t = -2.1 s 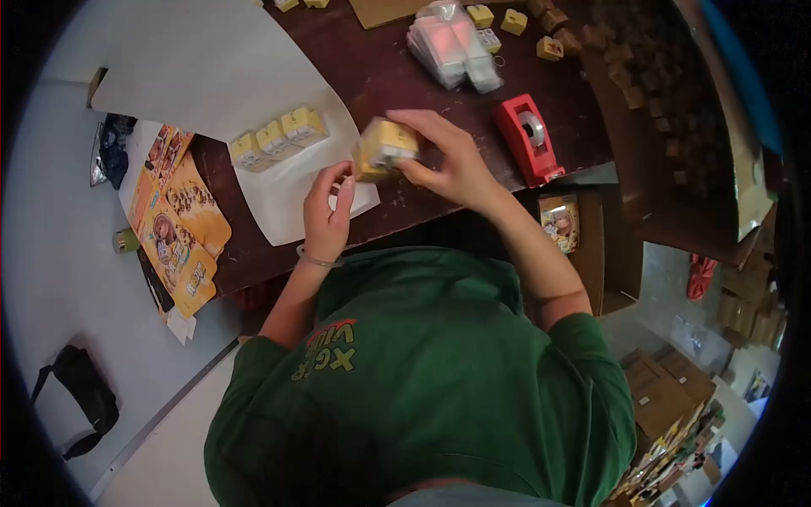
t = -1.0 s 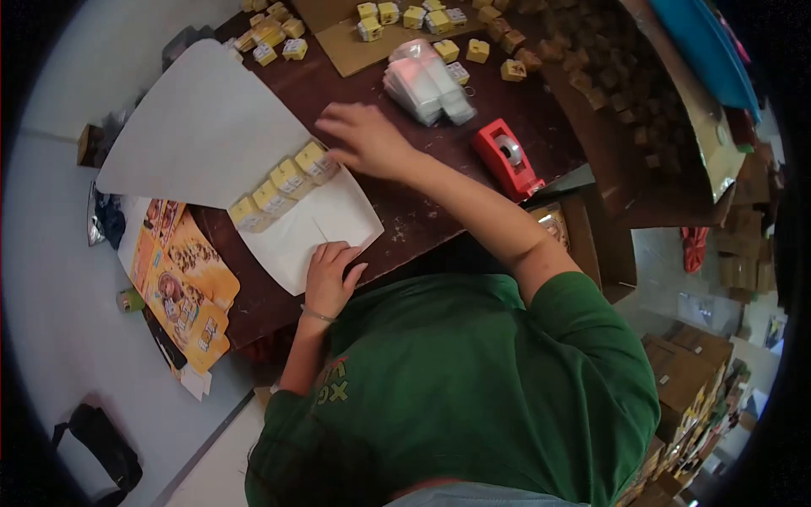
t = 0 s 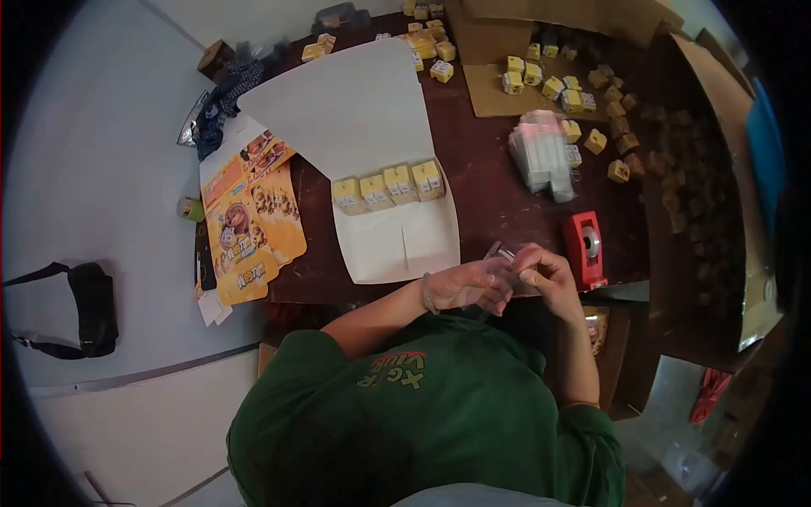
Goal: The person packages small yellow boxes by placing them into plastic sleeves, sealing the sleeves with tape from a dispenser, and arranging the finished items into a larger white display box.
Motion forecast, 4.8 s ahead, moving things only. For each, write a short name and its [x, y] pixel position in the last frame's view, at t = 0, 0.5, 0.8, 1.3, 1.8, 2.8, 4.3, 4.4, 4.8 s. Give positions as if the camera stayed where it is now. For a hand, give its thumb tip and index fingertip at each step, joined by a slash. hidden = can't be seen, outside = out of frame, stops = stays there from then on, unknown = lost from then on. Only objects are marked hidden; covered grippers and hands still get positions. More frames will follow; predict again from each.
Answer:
clear plastic sleeve: [502, 270] [500, 304] [476, 310] [488, 308] [548, 290] [543, 278] [531, 246] [535, 242] [525, 263]
small yellow printed box: [634, 164] [634, 164] [634, 164] [634, 164] [634, 164] [634, 164] [634, 164] [634, 164] [630, 181]
left hand: [490, 278]/[516, 268] [496, 285]/[513, 282] [474, 296]/[492, 284] [496, 307]/[498, 262] [606, 381]/[666, 301] [548, 265]/[551, 230] [522, 223]/[529, 216] [520, 219]/[528, 216] [536, 210]/[550, 226]
right hand: [514, 274]/[514, 261] [526, 280]/[525, 269] [487, 300]/[484, 285] [503, 300]/[498, 282] [556, 291]/[558, 271] [628, 304]/[622, 278] [595, 241]/[595, 218] [626, 189]/[627, 172] [641, 197]/[632, 169]

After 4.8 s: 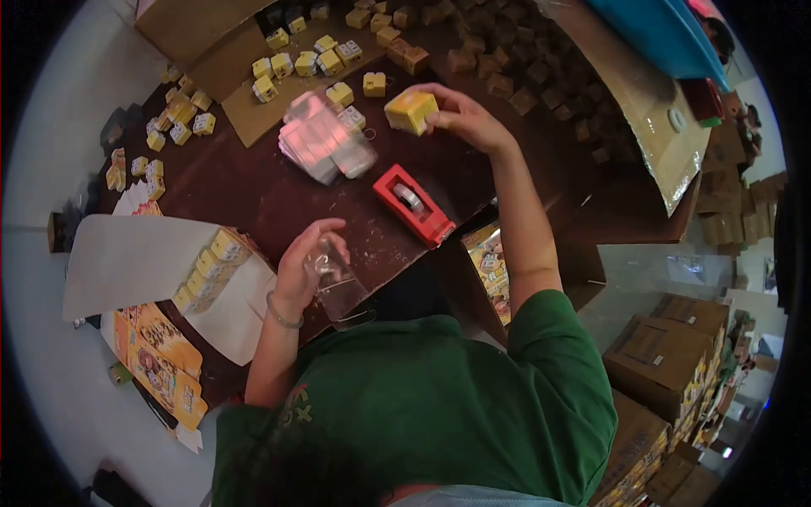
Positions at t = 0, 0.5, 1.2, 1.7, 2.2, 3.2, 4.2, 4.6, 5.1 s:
clear plastic sleeve: [335, 279] [357, 305] [316, 270] [313, 286] [312, 282] [314, 289] [321, 294] [319, 297] [339, 305]
small yellow printed box: [411, 112] [339, 250] [336, 276] [341, 278] [327, 277] [329, 285] [345, 284] [334, 293] [334, 317]
left hand: [310, 225]/[342, 223] [331, 251]/[363, 256] [267, 262]/[285, 238] [274, 273]/[288, 253] [276, 271]/[287, 260] [282, 282]/[286, 273] [289, 281]/[298, 275] [295, 282]/[303, 276] [319, 298]/[327, 271]
right hand: [428, 122]/[407, 96] [356, 282]/[342, 238] [352, 304]/[340, 248] [354, 302]/[356, 275] [349, 304]/[335, 284] [353, 296]/[342, 284] [350, 306]/[339, 279] [353, 315]/[342, 295] [357, 323]/[336, 318]

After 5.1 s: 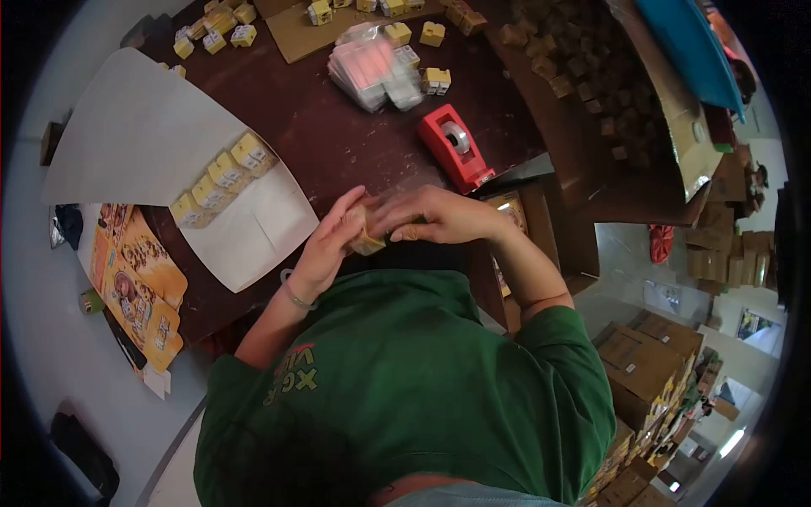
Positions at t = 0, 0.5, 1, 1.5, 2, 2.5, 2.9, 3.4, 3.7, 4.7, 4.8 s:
clear plastic sleeve: [378, 224] [382, 167] [369, 201] [368, 215] [370, 205] [361, 201] [365, 215] [375, 214] [373, 198] [455, 180] [455, 180]
small yellow printed box: [367, 237] [381, 168] [368, 200] [370, 224] hidden hidden hidden hidden hidden hidden hidden
small yellow and white cube: [436, 81] [439, 78] [391, 170] [365, 207] [369, 201] [360, 196] [365, 215] [373, 214] [372, 195] [452, 179] [452, 179]
left hand: [356, 213]/[364, 190] [385, 186]/[368, 156] [370, 217]/[354, 188] [370, 217]/[357, 186] [360, 204]/[362, 180] [372, 194]/[374, 174] [347, 195]/[360, 169] [382, 231]/[372, 192] [385, 213]/[364, 177] [454, 191]/[464, 164] [454, 191]/[463, 165]
right hand: [398, 244]/[375, 235] [437, 87]/[430, 62] [393, 187]/[396, 153] [371, 216]/[353, 188] [377, 190]/[371, 176] [370, 203]/[363, 186] [359, 205]/[353, 193] [366, 205]/[368, 194] [364, 207]/[382, 179] [484, 167]/[484, 170] [492, 169]/[494, 170]

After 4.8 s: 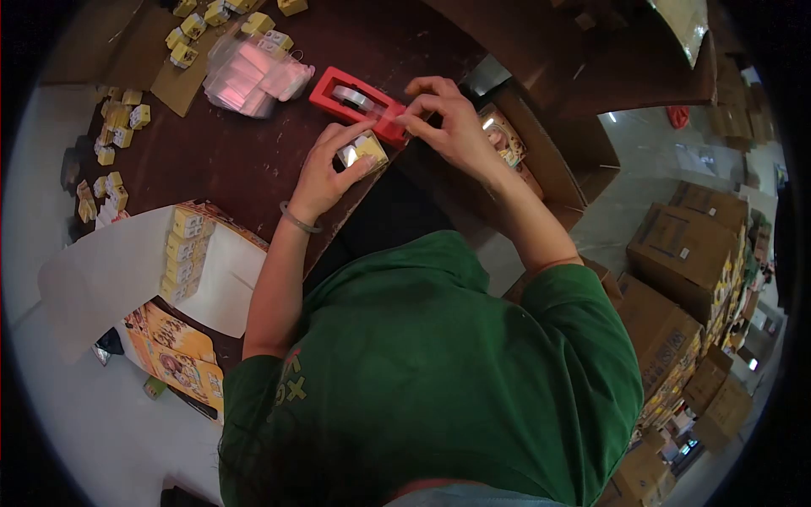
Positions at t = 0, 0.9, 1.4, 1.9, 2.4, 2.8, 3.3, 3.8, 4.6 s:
clear plastic sleeve: [362, 152] [334, 169] [330, 166] [368, 153] [367, 153] [354, 146] [214, 269] [196, 296] [196, 296]
small yellow printed box: hidden [344, 170] [331, 166] [368, 152] [367, 153] [354, 146] [211, 278] [203, 296] [203, 296]
small yellow and white cube: [362, 151] [321, 167] hidden hidden hidden hidden [214, 266] [190, 296] [190, 296]
left hand: [373, 162]/[373, 125] [317, 165]/[319, 141] [338, 168]/[334, 136] [375, 157]/[378, 131] [372, 152]/[375, 126] [343, 141]/[350, 122] [260, 294]/[245, 284] [273, 286]/[262, 274] [212, 193]/[229, 143]
right hand: [403, 116]/[411, 112] [352, 187]/[366, 159] [360, 173]/[353, 127] [416, 128]/[419, 126] [395, 175]/[394, 170] [376, 181]/[384, 159] [220, 292]/[186, 266] [273, 143]/[263, 124] [248, 153]/[260, 154]

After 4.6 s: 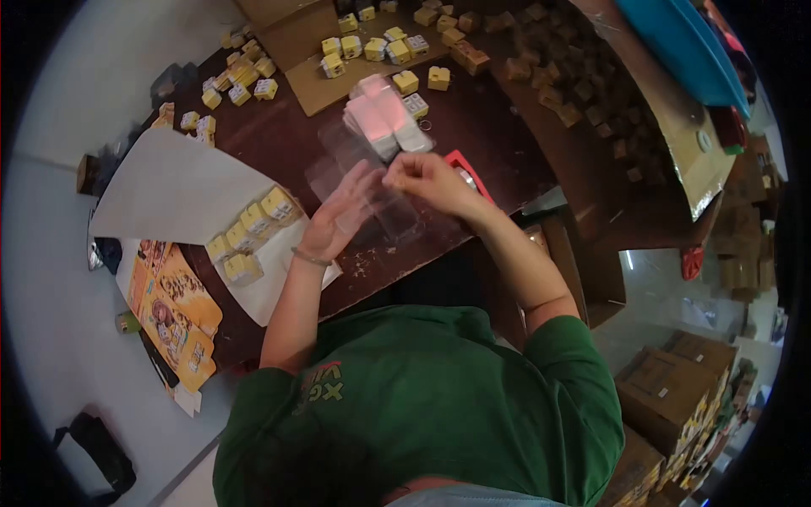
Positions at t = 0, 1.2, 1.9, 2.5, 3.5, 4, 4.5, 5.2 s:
clear plastic sleeve: [367, 193] [371, 303] [405, 284] [383, 268] [435, 292] [409, 267] [393, 237] [373, 253]
small yellow printed box: [476, 61] hidden hidden hidden [434, 225] [442, 216] [417, 231] [393, 248]
left hand: [345, 193]/[367, 164] [371, 286]/[387, 278] [407, 294]/[406, 258] [379, 241]/[385, 222] [425, 234]/[446, 217] [370, 221]/[399, 212] [340, 221]/[355, 200] [333, 230]/[353, 222]
right hand: [388, 181]/[393, 187] [377, 309]/[372, 289] [416, 286]/[406, 270] [386, 269]/[377, 231] [449, 239]/[438, 200] [453, 236]/[447, 192] [418, 260]/[432, 212] [400, 276]/[402, 233]

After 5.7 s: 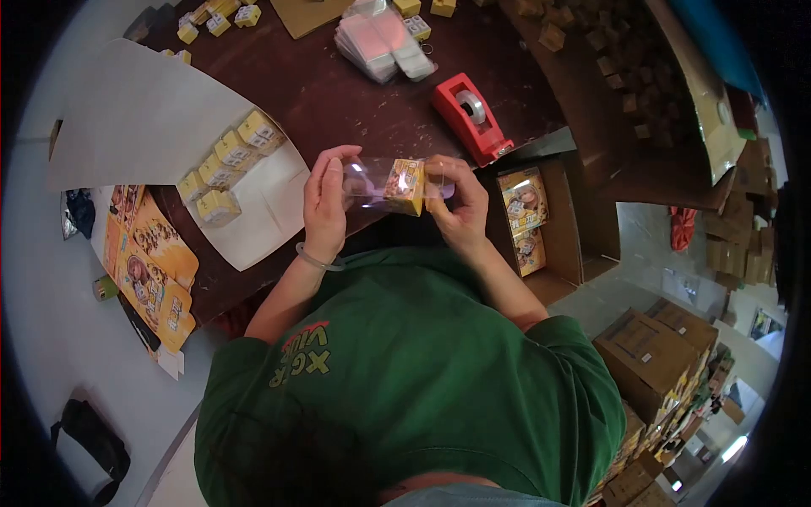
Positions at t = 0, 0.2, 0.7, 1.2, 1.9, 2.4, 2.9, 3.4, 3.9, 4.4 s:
clear plastic sleeve: [384, 184] [379, 174] [381, 187] [376, 187] [373, 187] [404, 162] [397, 157] [396, 154] [398, 153] [397, 165]
small yellow printed box: [405, 185] [398, 170] [400, 185] [397, 186] [356, 184] [402, 165] [397, 157] [396, 154] [398, 153] [396, 171]
small yellow and white cube: [442, 6] [442, 6] [442, 6] [442, 6] [442, 6] [442, 6] [437, 9] [493, 70] [484, 59] [401, 156]
left hand: [334, 159]/[357, 150] [338, 171]/[345, 154] [338, 194]/[342, 173] [329, 187]/[338, 165] [312, 167]/[342, 150] [410, 185]/[395, 149] [406, 172]/[383, 140] stops
right hand: [427, 189]/[428, 170] [419, 198]/[418, 171] [403, 204]/[408, 155] [406, 207]/[402, 162] [388, 238]/[374, 199] [456, 75]/[440, 61] [425, 0]/[440, 5] [496, 89]/[501, 65] [478, 66]/[481, 47] [409, 147]/[410, 116]

